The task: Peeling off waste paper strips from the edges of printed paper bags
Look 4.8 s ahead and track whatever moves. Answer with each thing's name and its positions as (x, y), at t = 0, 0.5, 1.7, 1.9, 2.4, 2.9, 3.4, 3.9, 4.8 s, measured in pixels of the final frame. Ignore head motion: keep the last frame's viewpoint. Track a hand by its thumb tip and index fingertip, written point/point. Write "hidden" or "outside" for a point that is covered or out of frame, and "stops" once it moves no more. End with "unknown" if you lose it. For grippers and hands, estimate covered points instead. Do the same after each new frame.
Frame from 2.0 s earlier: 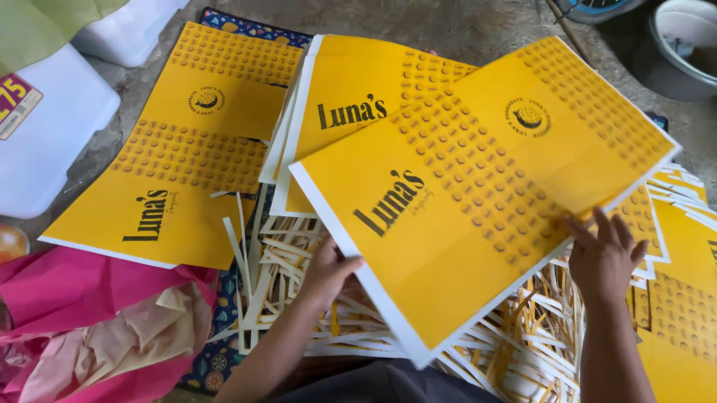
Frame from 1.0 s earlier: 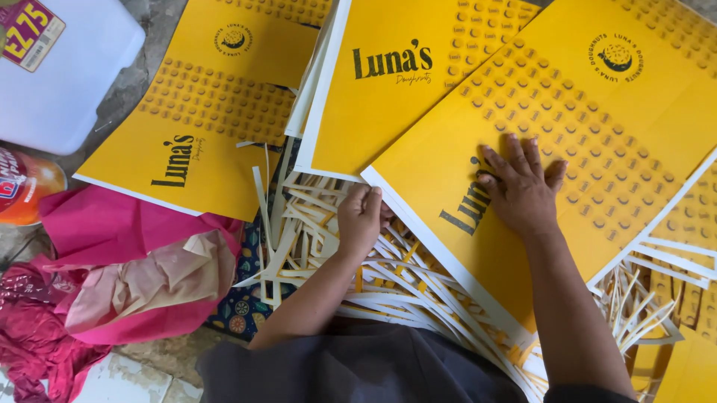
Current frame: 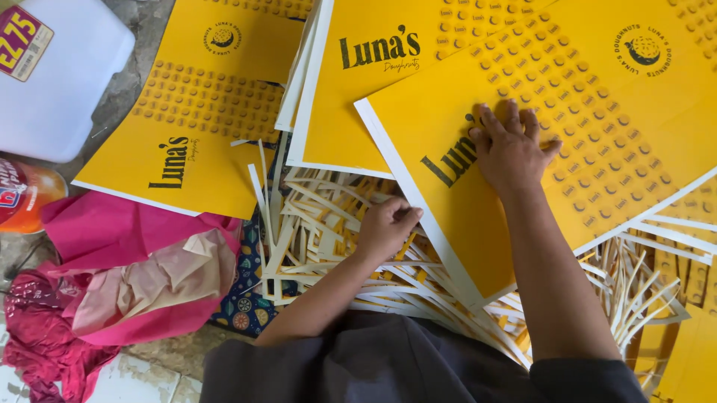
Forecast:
yellow printed paper bag sheet: (571, 114) (583, 112) (614, 133) (613, 131) (610, 136) (610, 134) (610, 156) (598, 155) (558, 178)
long white waste paper strip: (470, 297) (456, 288) (397, 220) (391, 212) (386, 219) (369, 220) (418, 213) (450, 244) (463, 254)
left hand: (417, 212)/(412, 217) (395, 204)/(397, 211) (399, 207)/(388, 197) (397, 217)/(379, 189) (391, 229)/(375, 197) (371, 231)/(356, 189) (420, 202)/(414, 170) (509, 164)/(516, 141) (469, 167)/(479, 147)
right hand: (476, 133)/(482, 111) (478, 124)/(486, 101) (511, 115)/(515, 95) (514, 112)/(516, 93) (514, 114)/(520, 93) (520, 250)/(499, 249) (499, 233)/(492, 248) (489, 252)/(483, 265) (542, 279)/(523, 291)

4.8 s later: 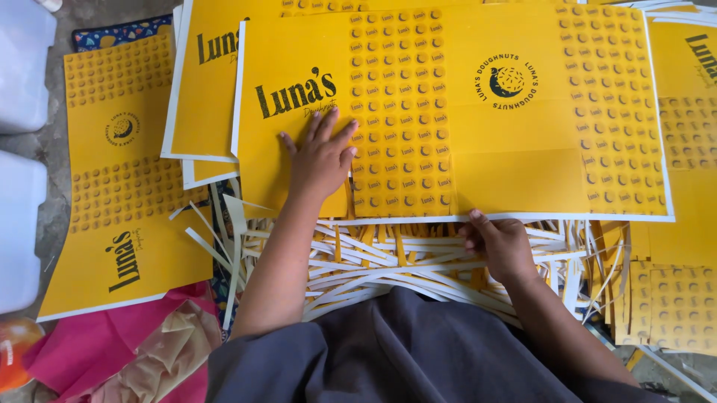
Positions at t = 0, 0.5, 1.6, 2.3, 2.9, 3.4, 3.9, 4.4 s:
yellow printed paper bag sheet: (448, 115) (447, 115) (373, 135) (347, 135) stops
long white waste paper strip: (398, 221) (420, 256) (393, 251) (376, 257) (388, 258) (411, 275) (429, 283) (427, 283)
left hand: (353, 146)/(356, 123) (351, 146)/(357, 123) (453, 148)/(446, 115) (411, 154)/(411, 129) (412, 154)/(411, 128) (405, 157)/(408, 131) stops
right hand: (470, 210)/(463, 229) (478, 237)/(474, 255) (493, 251)/(488, 273) (553, 266)/(543, 273) (531, 278)/(538, 296) (543, 256)/(539, 269) (532, 236)/(532, 248) (527, 235)/(530, 249)

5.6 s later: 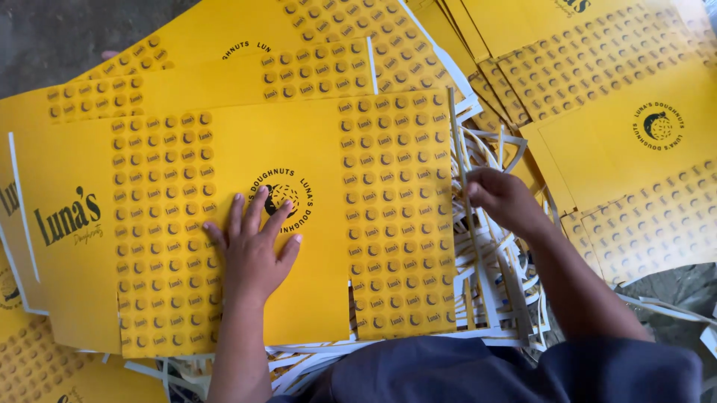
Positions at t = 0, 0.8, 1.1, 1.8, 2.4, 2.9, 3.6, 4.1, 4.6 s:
yellow printed paper bag sheet: (224, 224) (223, 229) (237, 230) (627, 86) (644, 113) (595, 100) (595, 100) (595, 100) hidden
yellow printed paper bag sheet: (202, 87) (202, 87) (202, 87) (202, 87) (202, 87) (173, 158) (177, 211) (215, 212) (218, 172)
long white waste paper strip: hidden hidden hidden hidden hidden hidden (105, 339) outside (160, 392)
left hand: (296, 237)/(288, 206) (295, 230)/(286, 200) (328, 229)/(316, 190) (439, 284)/(455, 241) (386, 272)/(386, 224) (305, 298)/(282, 246) (307, 295)/(288, 263) (215, 331)/(174, 307) (109, 388)/(86, 375)
right hand: (461, 188)/(461, 190) (472, 162)/(474, 149) (459, 211)/(458, 220) (659, 257)/(653, 263) (671, 251)/outside (593, 225)/(619, 206) (388, 257)/(392, 206) (409, 168)/(407, 142) (280, 220)/(252, 200)

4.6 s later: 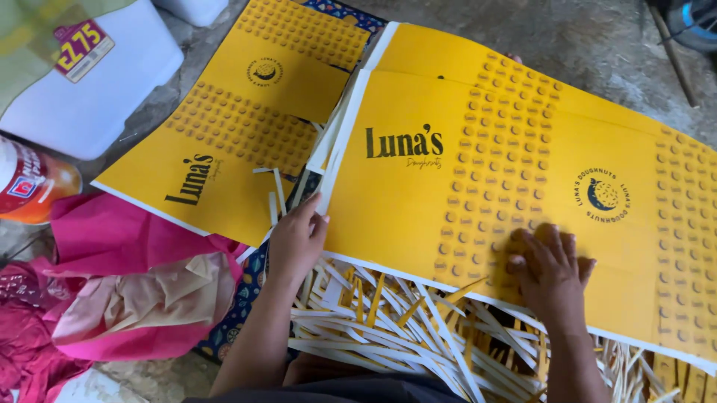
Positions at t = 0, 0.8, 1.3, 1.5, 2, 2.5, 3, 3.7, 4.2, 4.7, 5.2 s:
yellow printed paper bag sheet: (543, 201) (552, 176) (534, 175) (544, 198) (559, 200) (562, 201) (563, 201) (573, 198) (587, 204) (601, 201) (606, 196)
long white waste paper strip: (330, 255) (387, 297) (457, 369) (461, 401) (459, 400) (458, 402) outside (436, 370) (422, 340) (415, 324) (414, 308)
left hand: (325, 219)/(321, 194) (371, 240)/(364, 200) (424, 313)/(433, 265) (385, 260)/(344, 213) (348, 216)/(348, 210) (348, 209)/(352, 212) (345, 219)/(348, 216) (348, 219)/(339, 206) (399, 251)/(399, 254) (407, 260)/(390, 230) (387, 257)/(370, 232)
right hand: (521, 265)/(525, 235) (490, 223)/(502, 193) (522, 229)/(516, 205) (541, 247)/(533, 230) (530, 255)/(538, 229) (526, 259)/(533, 228) (523, 254)/(531, 227) (524, 240)/(537, 216) (529, 231)/(540, 210) (531, 227)/(544, 207) (536, 221)/(548, 202)

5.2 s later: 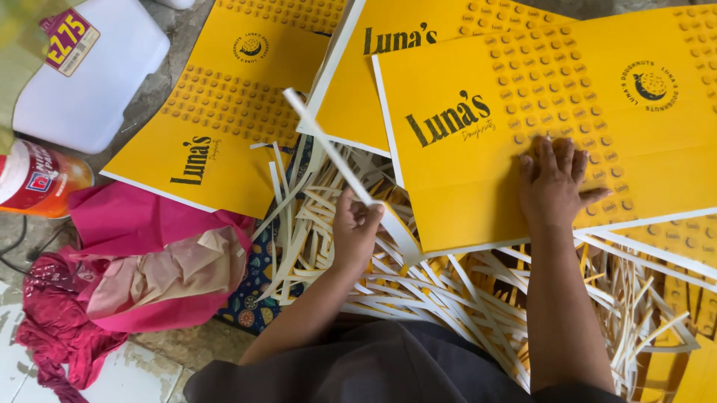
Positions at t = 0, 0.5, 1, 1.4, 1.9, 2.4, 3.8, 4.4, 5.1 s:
yellow printed paper bag sheet: (599, 125) (596, 132) (602, 136) (610, 134) (611, 134) (617, 140) (580, 181) (573, 194) (572, 193)
long white waste paper strip: (410, 254) (397, 244) (402, 251) (405, 247) (407, 260) (410, 245) (434, 244) (461, 256) (460, 272)
left hand: (380, 208)/(362, 186) (401, 240)/(373, 194) (402, 211)/(390, 177) (446, 172)/(444, 145) (447, 169)/(444, 146) (444, 171)/(442, 145) (481, 161)/(492, 136) (523, 185)/(530, 146) (525, 184)/(531, 145)
right hand: (528, 159)/(541, 140) (523, 208)/(516, 208) (456, 244)/(444, 256) (450, 238)/(450, 256) (441, 246)/(439, 263) (524, 236)/(515, 244) (553, 290)/(547, 295) (533, 302)/(526, 308) (489, 281)/(474, 288)

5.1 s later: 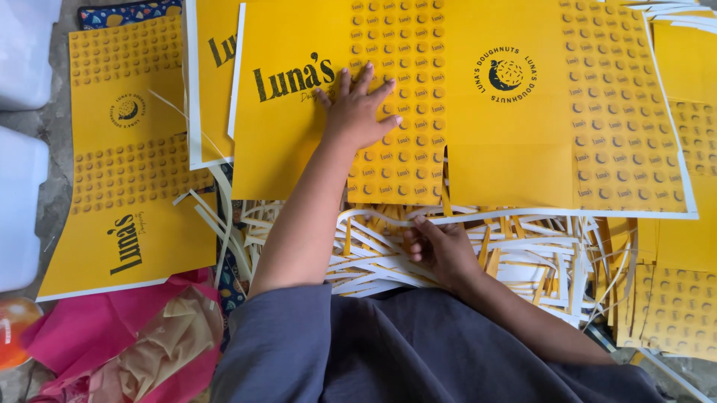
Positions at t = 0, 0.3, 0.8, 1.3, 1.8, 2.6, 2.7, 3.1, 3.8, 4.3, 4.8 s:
yellow printed paper bag sheet: (446, 103) (446, 105) (424, 111) (410, 117) (372, 121) (382, 116) (382, 115) (377, 115) stops
long white waste paper strip: (392, 222) (399, 209) (414, 219) (420, 261) (423, 253) (447, 264) (443, 286) (441, 289) (450, 293) (451, 290) (466, 290)
left hand: (401, 116)/(393, 77) (399, 117)/(392, 78) (371, 123)/(371, 85) (360, 117)/(359, 87) (313, 125)/(320, 95) (474, 117)/(461, 78) (470, 120)/(460, 80) (465, 123)/(456, 83) (462, 124)/(456, 85) (464, 124)/(455, 87) (459, 129)/(456, 89)
right hand: (420, 217)/(412, 229) (457, 207)/(445, 220) (540, 226)/(531, 238) (506, 260)/(504, 271) (606, 275)/(586, 272) (551, 284)/(551, 298) (552, 286)/(552, 300) (555, 253)/(548, 247) (563, 221)/(555, 219) (562, 191)/(562, 201) (591, 149)/(579, 157)

